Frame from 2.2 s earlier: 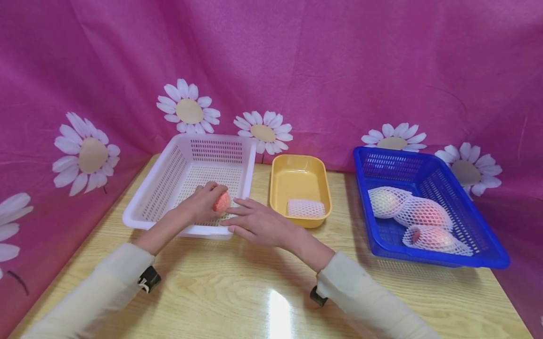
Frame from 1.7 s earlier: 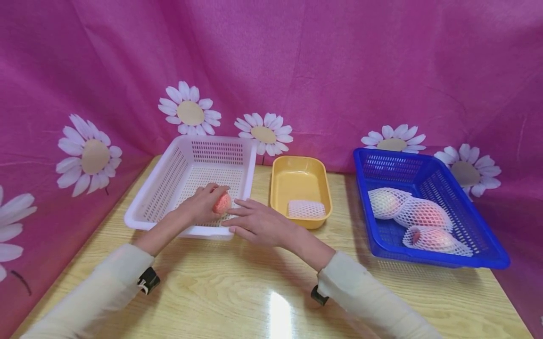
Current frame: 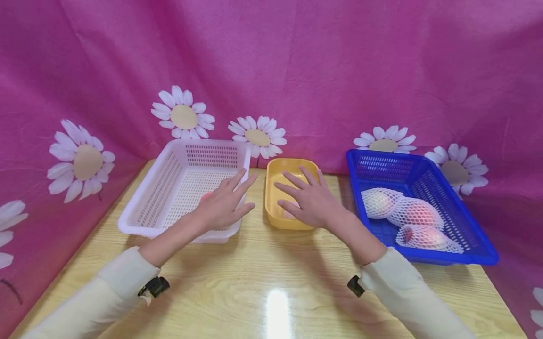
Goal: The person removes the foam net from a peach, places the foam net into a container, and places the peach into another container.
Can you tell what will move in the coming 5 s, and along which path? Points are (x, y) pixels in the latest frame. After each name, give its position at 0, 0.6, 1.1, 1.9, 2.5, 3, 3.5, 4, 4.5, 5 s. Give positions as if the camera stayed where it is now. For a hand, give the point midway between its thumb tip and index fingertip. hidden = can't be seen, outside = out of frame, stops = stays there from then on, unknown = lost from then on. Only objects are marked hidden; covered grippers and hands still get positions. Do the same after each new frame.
left hand: (259, 188) (277, 192) (288, 194) (310, 204) (325, 212) (337, 216) (352, 220) (366, 226) (377, 231) (385, 234)
right hand: (279, 193) (302, 192) (318, 190) (343, 191) (355, 196) (361, 198) (370, 198) (378, 201) (388, 207) (399, 213)

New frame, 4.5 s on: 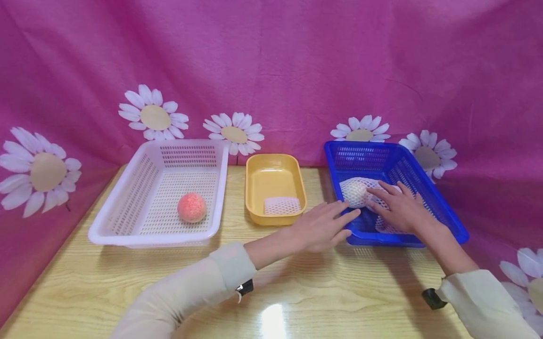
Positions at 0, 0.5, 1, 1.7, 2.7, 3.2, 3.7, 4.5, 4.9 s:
pink and yellow peach: (395, 219) (395, 219) (395, 219) (398, 221) (402, 216) (402, 209) (398, 204) (389, 198) (381, 197)
white foam net: (391, 223) (391, 223) (391, 223) (392, 220) (400, 215) (402, 208) (397, 203) (390, 201) (383, 200)
right hand: (366, 196) (376, 200) (382, 209) (388, 222) (389, 216) (387, 210) (385, 204) (377, 198) (371, 197)

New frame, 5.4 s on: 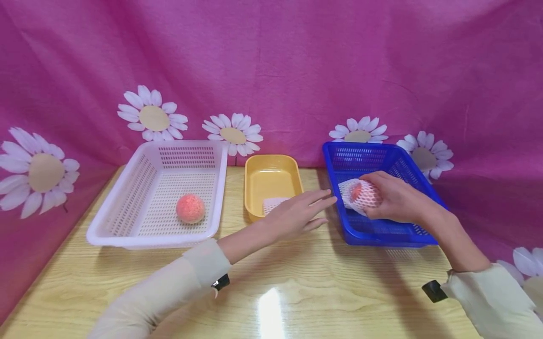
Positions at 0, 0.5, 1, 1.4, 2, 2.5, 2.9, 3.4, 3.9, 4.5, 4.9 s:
pink and yellow peach: (367, 195) (357, 193) (348, 194) (339, 197) (329, 200) (321, 206) (316, 212) (311, 218) (304, 224) (299, 230) (295, 235)
white foam net: (364, 196) (353, 194) (344, 195) (336, 198) (325, 201) (317, 207) (313, 213) (307, 219) (302, 226) (296, 231) (293, 236)
left hand: (332, 209) (318, 206) (308, 204) (299, 205) (290, 207) (284, 210) (281, 213) (278, 215) (276, 219) (275, 227) (274, 231)
right hand: (360, 195) (351, 195) (342, 196) (333, 198) (324, 199) (315, 206) (312, 210) (306, 217) (302, 222) (297, 227) (293, 233)

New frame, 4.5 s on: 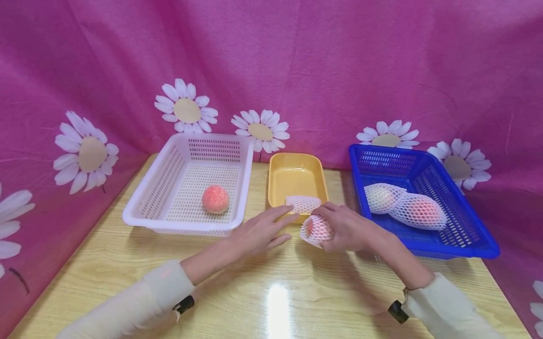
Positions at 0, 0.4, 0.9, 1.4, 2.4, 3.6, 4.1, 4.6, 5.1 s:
pink and yellow peach: (321, 230) (317, 235) (313, 238) (311, 240) (312, 240) (317, 240) stops
white foam net: (318, 231) (314, 236) (311, 239) (308, 240) (311, 241) (319, 242) stops
left hand: (298, 224) (296, 228) (294, 232) (293, 234) (295, 236) (292, 235) (285, 236) (278, 239) (271, 242)
right hand: (319, 226) (314, 232) (308, 236) (306, 238) (309, 239) (324, 237) (335, 242) (341, 245) (344, 247)

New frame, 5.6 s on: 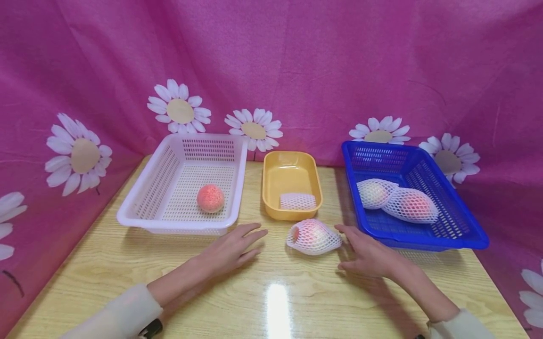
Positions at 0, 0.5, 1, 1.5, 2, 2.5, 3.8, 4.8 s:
pink and yellow peach: (312, 236) (312, 236) (312, 236) (312, 236) (310, 236) (310, 235) (311, 236) (298, 218)
white foam net: (314, 237) (314, 237) (314, 237) (314, 237) (310, 237) (311, 236) (314, 236) (307, 217)
left hand: (268, 238) (277, 233) (284, 232) (292, 232) (296, 231) (301, 232) (310, 231) (299, 215)
right hand: (338, 241) (329, 237) (322, 235) (316, 234) (314, 232) (313, 232) (313, 230) (313, 212)

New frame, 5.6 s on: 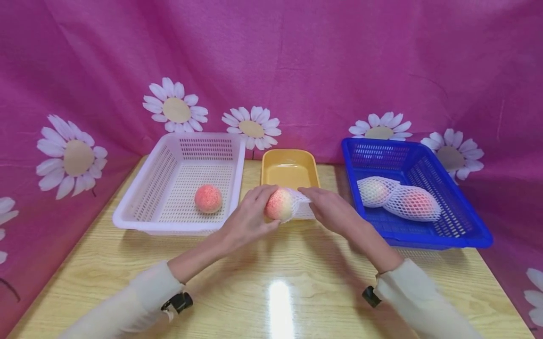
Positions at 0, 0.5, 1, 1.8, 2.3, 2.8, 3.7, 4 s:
pink and yellow peach: (279, 204) (268, 199) (257, 195) (246, 190) (242, 187) (233, 183) (213, 175) (210, 175)
white foam net: (300, 204) (297, 200) (290, 188) (286, 176) (285, 193) (281, 196) stops
left hand: (282, 204) (270, 199) (261, 196) (250, 191) (246, 188) (238, 184) (218, 176) (215, 176)
right hand: (307, 196) (305, 189) (304, 181) (301, 174) (298, 188) (288, 197) (288, 193) (287, 190)

